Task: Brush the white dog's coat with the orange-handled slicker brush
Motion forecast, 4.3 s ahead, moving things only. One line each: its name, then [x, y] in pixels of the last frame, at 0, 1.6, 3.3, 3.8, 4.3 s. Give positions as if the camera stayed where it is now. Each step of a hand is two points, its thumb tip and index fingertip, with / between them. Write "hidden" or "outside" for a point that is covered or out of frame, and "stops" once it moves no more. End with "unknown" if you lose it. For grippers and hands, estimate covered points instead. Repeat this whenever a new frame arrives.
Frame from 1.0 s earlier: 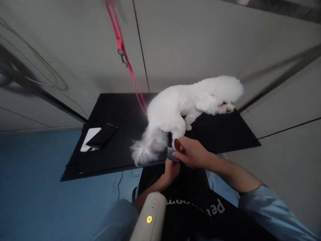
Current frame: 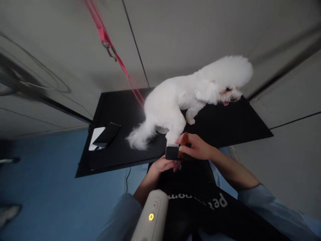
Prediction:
orange-handled slicker brush: [178, 149] [172, 137] [174, 102] [170, 122] [175, 116]
fluffy white dog: [183, 96] [188, 96] hidden [192, 103] [191, 93]
left hand: [174, 159]/[175, 162] [179, 152]/[176, 155] unknown
right hand: [181, 140]/[182, 138] [172, 143]/[168, 144] [174, 117]/[170, 117] [167, 123]/[163, 124] [173, 130]/[170, 130]

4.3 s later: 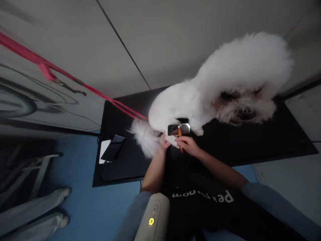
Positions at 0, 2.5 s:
orange-handled slicker brush: [180, 133] [191, 151]
right hand: [177, 150]/[174, 150] [194, 152]/[187, 150]

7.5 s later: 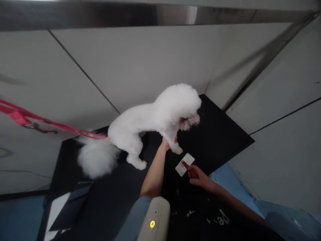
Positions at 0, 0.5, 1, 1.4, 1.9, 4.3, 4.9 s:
orange-handled slicker brush: [186, 165] [173, 159] [183, 183] [197, 163] [193, 148] [180, 194] [173, 194]
fluffy white dog: [153, 124] [154, 129] [160, 128] [163, 130] [154, 129] [156, 171] [158, 167]
right hand: [186, 180]/[187, 173] [179, 162]/[180, 163] [187, 176]/[188, 173] [198, 170]/[200, 166] [194, 153]/[196, 148] [193, 192]/[186, 183] [186, 192]/[180, 185]

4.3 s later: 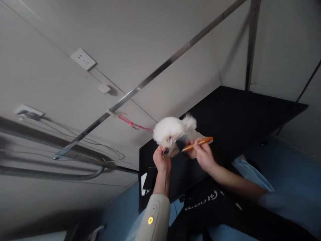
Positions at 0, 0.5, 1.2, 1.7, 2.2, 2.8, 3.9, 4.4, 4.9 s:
orange-handled slicker brush: [190, 145] [187, 148] [187, 149] [200, 142] [186, 145] [182, 144] [195, 124] [184, 149] [195, 139]
fluffy white dog: [173, 134] [175, 134] [178, 134] [179, 133] [179, 131] [176, 132] stops
left hand: [162, 146]/[163, 152] [164, 148]/[165, 154] [167, 148]/[168, 154] [169, 146]/[171, 152] [168, 145]/[170, 151] [164, 147]/[163, 144] [166, 149]/[166, 147] [170, 150]/[169, 152] [167, 140]/[167, 146]
right hand: [194, 140]/[195, 142] [193, 144]/[194, 146] [193, 144]/[194, 146] [200, 140]/[201, 142] [193, 141]/[194, 143] [192, 131]/[192, 134] [196, 126]/[196, 128] [192, 139]/[193, 141] [197, 135]/[198, 137]

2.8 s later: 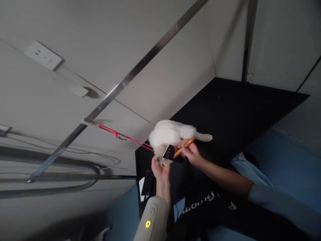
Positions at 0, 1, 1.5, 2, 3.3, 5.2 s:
orange-handled slicker brush: [177, 152] [190, 128] [180, 156] [192, 142] [180, 125] [177, 134]
left hand: [158, 154]/[157, 151] [161, 157]/[160, 154] [165, 157]/[164, 160] [160, 147]/[161, 154] [179, 96]/[180, 106] [175, 107]/[179, 108]
right hand: [187, 137]/[187, 138] [192, 130]/[192, 132] [189, 145]/[190, 146] [193, 138]/[195, 139] [182, 129]/[180, 125] [174, 141]/[180, 145]

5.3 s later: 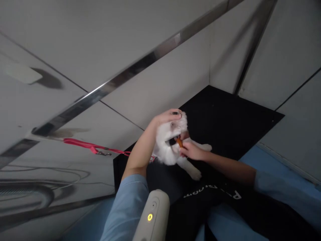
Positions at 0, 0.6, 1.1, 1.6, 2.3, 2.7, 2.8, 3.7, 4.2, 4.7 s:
orange-handled slicker brush: [179, 141] [180, 139] [183, 156] [180, 148] [181, 148] [180, 141] [183, 161] [186, 125] [181, 133] [195, 121]
fluffy white dog: [170, 144] [170, 145] [171, 144] [167, 145] [167, 148] [166, 150] [168, 149] [174, 151] stops
left hand: [183, 119]/[182, 119] [180, 119]/[181, 119] [176, 119]/[179, 119] [173, 121]/[178, 121] [171, 121]/[176, 122] [169, 124]/[176, 123] [169, 124]/[177, 125] [178, 109]/[178, 120] [182, 108]/[182, 119] [179, 110]/[178, 117]
right hand: [177, 157]/[183, 160] [178, 155]/[183, 158] [179, 157]/[184, 162] [180, 159]/[183, 160] [181, 166]/[186, 168] [178, 160]/[183, 162] [178, 162]/[184, 164] [193, 131]/[195, 134] [193, 130]/[198, 132] [201, 123]/[205, 128]

